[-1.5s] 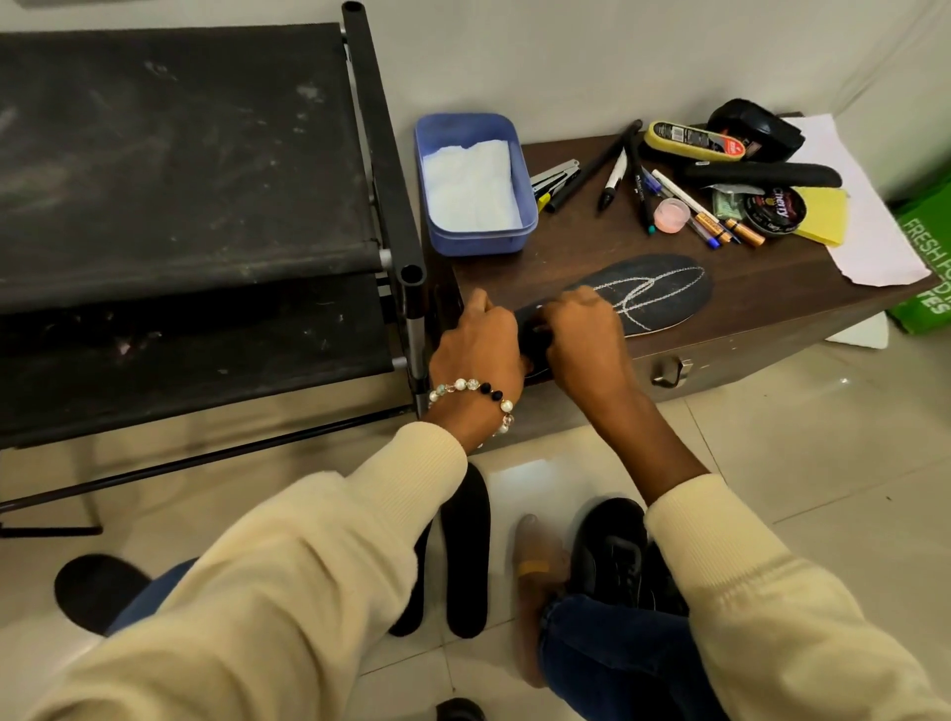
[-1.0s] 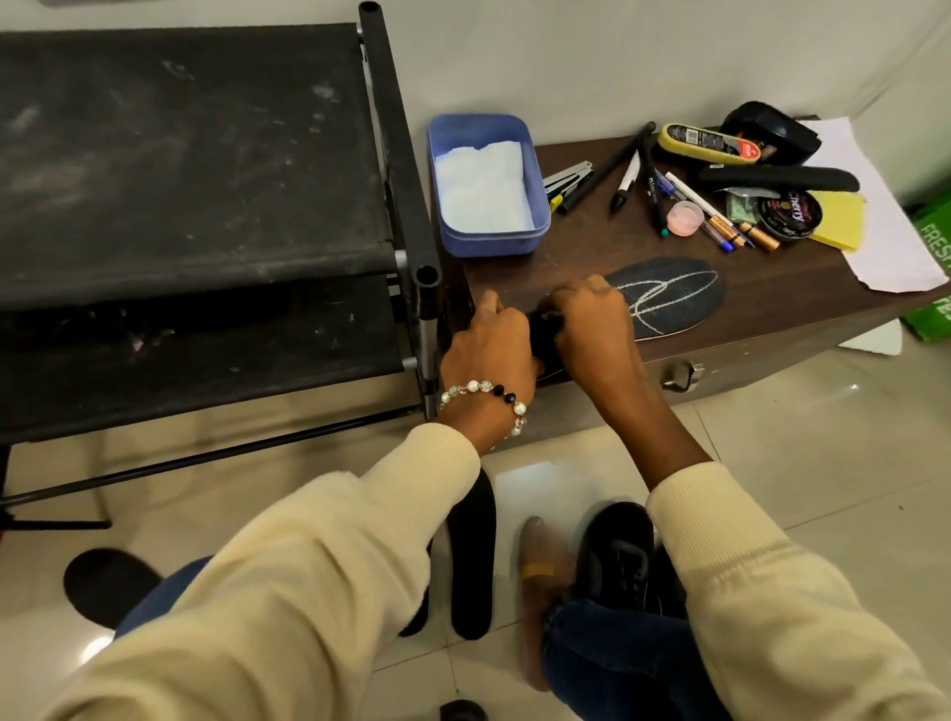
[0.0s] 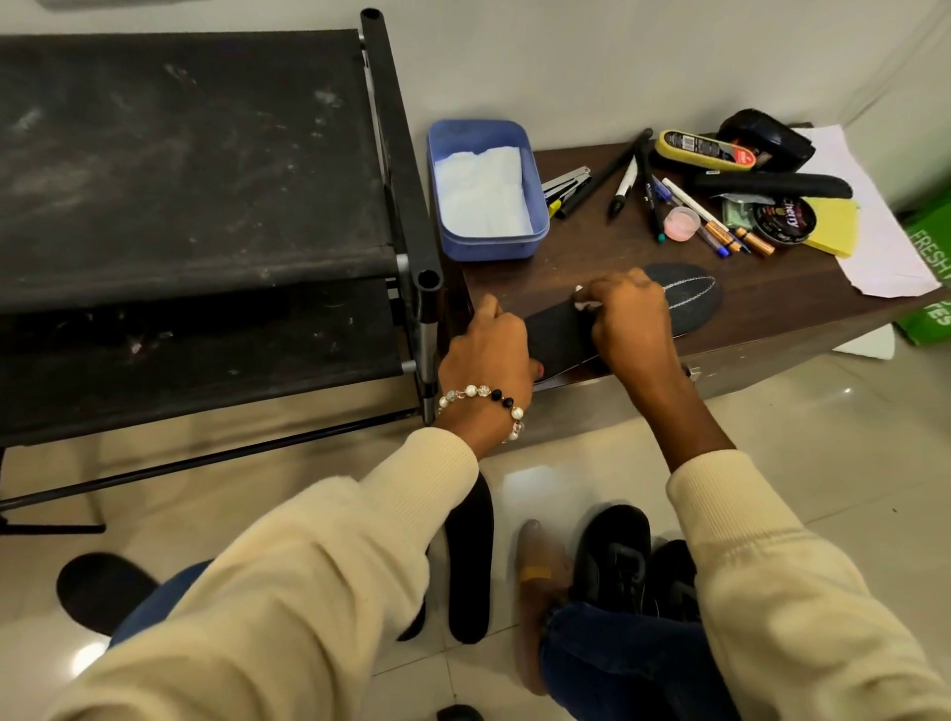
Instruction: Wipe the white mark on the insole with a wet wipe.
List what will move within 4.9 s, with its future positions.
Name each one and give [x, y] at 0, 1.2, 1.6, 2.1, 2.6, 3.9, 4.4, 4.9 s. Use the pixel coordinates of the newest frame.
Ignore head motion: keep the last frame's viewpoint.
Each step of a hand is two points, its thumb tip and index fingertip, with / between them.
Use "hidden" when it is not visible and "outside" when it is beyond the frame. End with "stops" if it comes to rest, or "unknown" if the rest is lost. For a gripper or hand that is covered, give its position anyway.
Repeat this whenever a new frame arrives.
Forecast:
crumpled white wet wipe: [584, 300] [608, 324] [615, 326] [584, 333] [573, 351] [577, 301] [606, 298] [567, 293]
left hand: [535, 359]/[514, 329] [556, 360]/[551, 318] [554, 367]/[550, 319] [551, 363]/[549, 321] [552, 365]/[547, 319] [552, 368]/[545, 326] [555, 370]/[545, 328] [560, 365]/[548, 339]
right hand: [600, 306]/[582, 289] [627, 341]/[608, 317] [633, 339]/[610, 317] [592, 341]/[571, 322] [592, 356]/[565, 347] [594, 304]/[575, 291] [622, 301]/[601, 287] [586, 307]/[575, 296]

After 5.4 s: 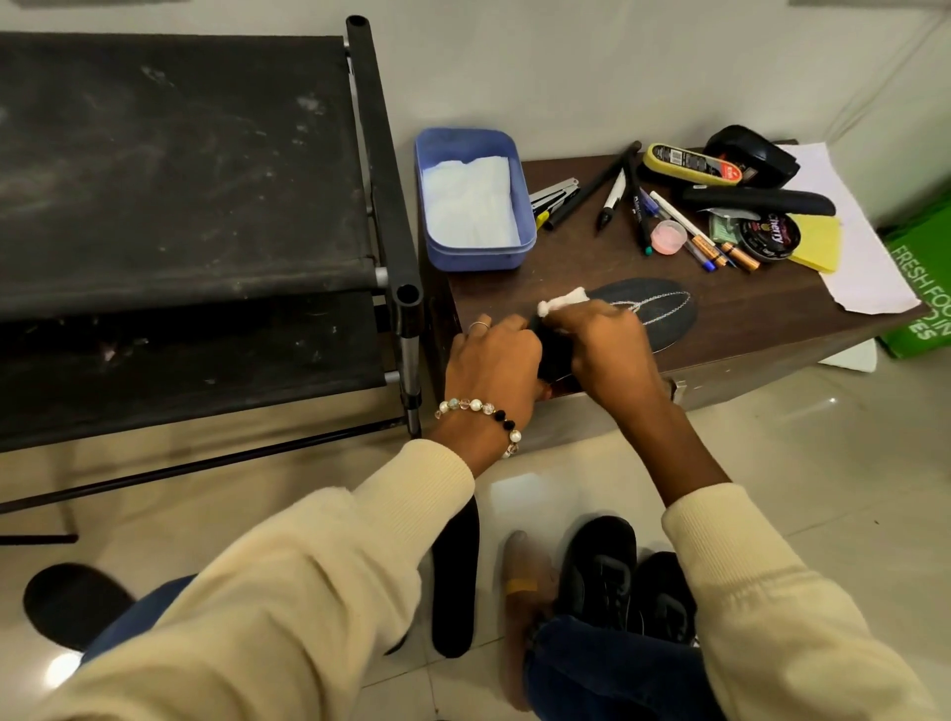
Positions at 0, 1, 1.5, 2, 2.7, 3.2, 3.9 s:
crumpled white wet wipe: [562, 302] [560, 313] [560, 304] [572, 343] [689, 329] [615, 351] [635, 341]
left hand: [543, 377]/[532, 345] [544, 377]/[530, 344] [549, 378]/[528, 345] [552, 374]/[528, 344] [547, 376]/[551, 329] [554, 377]/[551, 338] [556, 378]/[554, 337]
right hand: [571, 344]/[544, 319] [575, 330]/[556, 309] [583, 313]/[557, 299] [589, 349]/[567, 338] [688, 314]/[688, 297] [644, 367]/[612, 351] [668, 344]/[650, 311]

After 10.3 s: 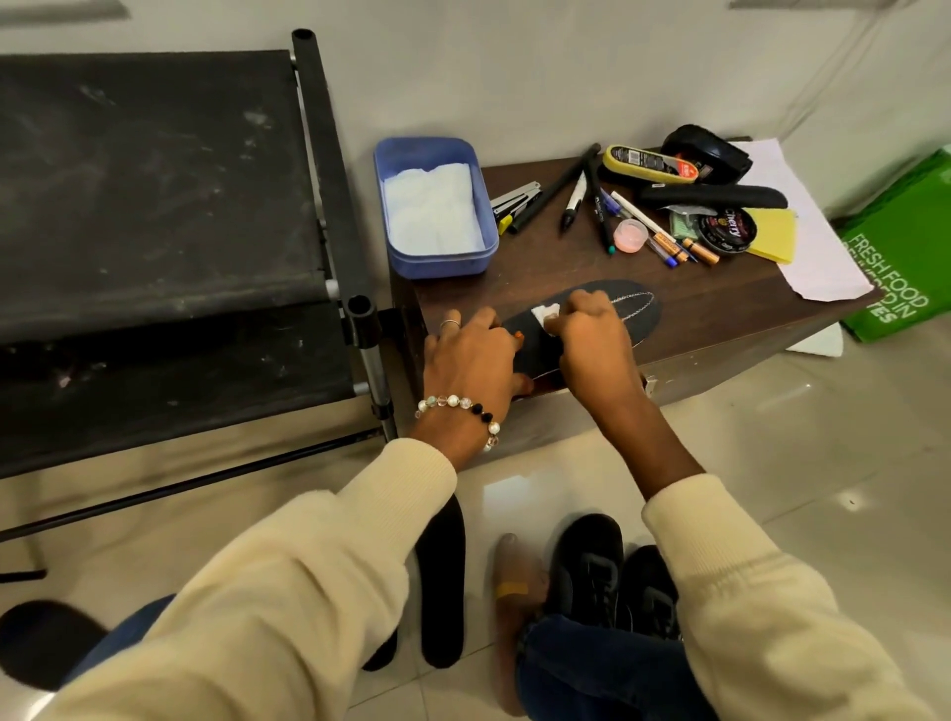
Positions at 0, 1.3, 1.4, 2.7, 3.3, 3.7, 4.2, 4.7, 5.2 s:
crumpled white wet wipe: hidden [552, 319] [560, 339] [620, 337] [625, 338] [629, 341] [593, 324] [586, 318] [579, 313]
left hand: [527, 374]/[521, 336] [524, 376]/[517, 338] [522, 378]/[514, 341] [540, 371]/[531, 321] stops

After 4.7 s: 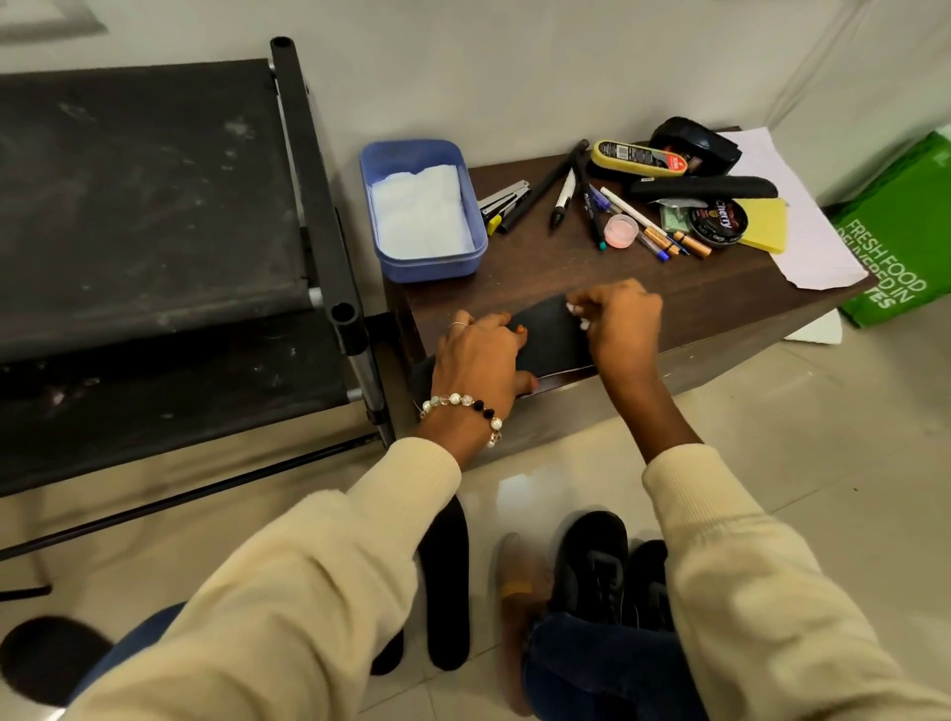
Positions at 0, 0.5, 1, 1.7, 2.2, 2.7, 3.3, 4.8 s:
crumpled white wet wipe: [578, 315] [571, 311] [566, 309] [591, 301] [551, 314] [610, 316] [633, 304] [564, 357]
right hand: [595, 314]/[577, 289] [584, 305]/[569, 288] [584, 299]/[568, 284] [613, 297]/[601, 281] [568, 329]/[546, 311] [624, 325]/[608, 307] [650, 318]/[636, 295] [578, 364]/[567, 358]

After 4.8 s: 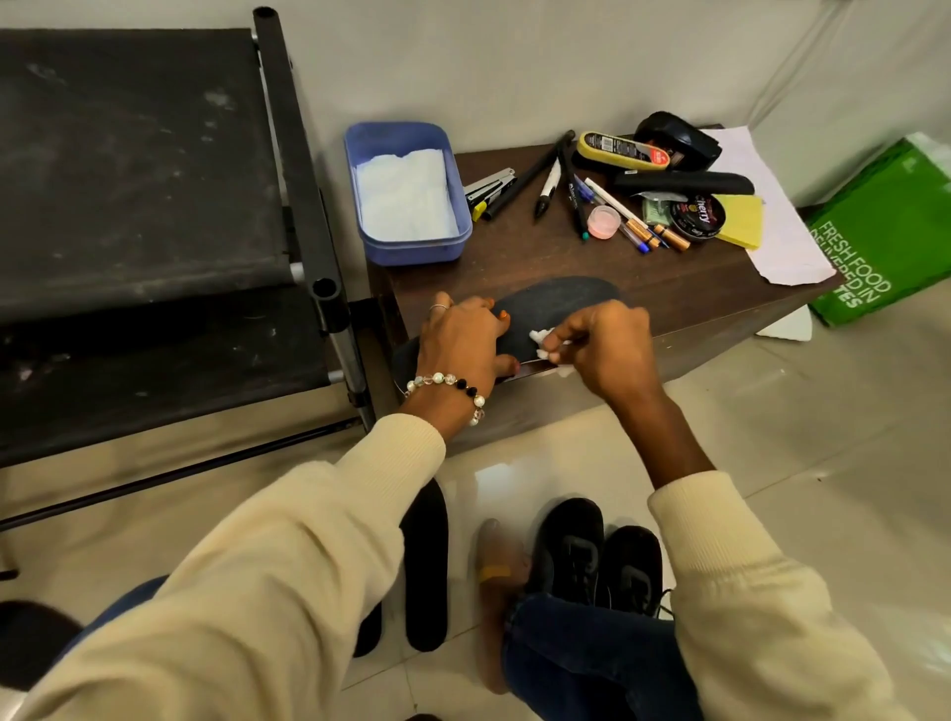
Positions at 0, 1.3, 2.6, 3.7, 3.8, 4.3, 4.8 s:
black insole: [516, 326] [513, 325] [526, 388] outside outside outside outside
crumpled white wet wipe: [545, 343] [526, 283] [561, 425] outside outside [56, 704] outside
left hand: [517, 353]/[504, 311] [516, 353]/[503, 305] [495, 418]/[469, 367] outside outside outside outside
right hand: [558, 350]/[548, 344] [552, 291]/[529, 272] [568, 349]/[546, 380] outside outside outside/[19, 705] outside

